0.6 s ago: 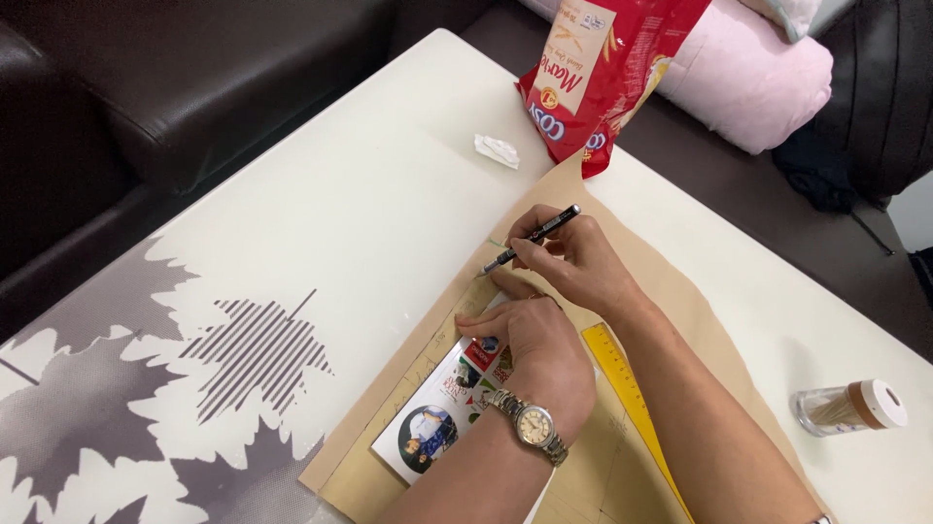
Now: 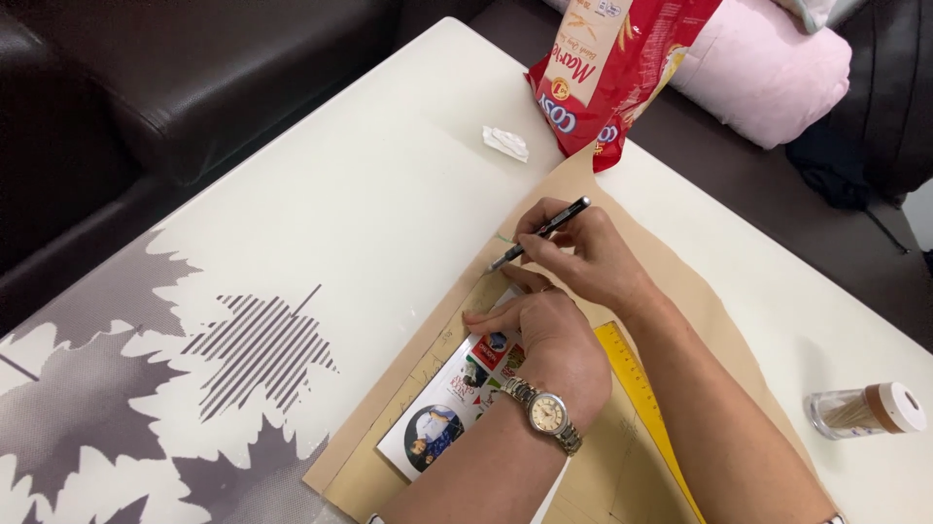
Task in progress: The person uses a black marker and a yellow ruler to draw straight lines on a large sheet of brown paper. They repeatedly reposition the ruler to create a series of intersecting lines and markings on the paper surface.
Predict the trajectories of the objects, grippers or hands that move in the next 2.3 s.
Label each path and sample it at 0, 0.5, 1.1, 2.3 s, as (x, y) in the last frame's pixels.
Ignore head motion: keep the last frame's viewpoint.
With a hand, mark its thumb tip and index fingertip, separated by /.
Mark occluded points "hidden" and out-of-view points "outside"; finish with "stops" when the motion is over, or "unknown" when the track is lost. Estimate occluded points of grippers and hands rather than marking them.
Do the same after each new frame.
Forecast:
black marker pen: (538, 234) (553, 213) (561, 204) (567, 202)
left hand: (508, 351)/(506, 311) (522, 350)/(514, 313) (523, 343)/(517, 325) (522, 330)/(523, 318)
right hand: (521, 241)/(515, 238) (536, 219)/(529, 217) (545, 213)/(537, 210) (550, 208)/(543, 204)

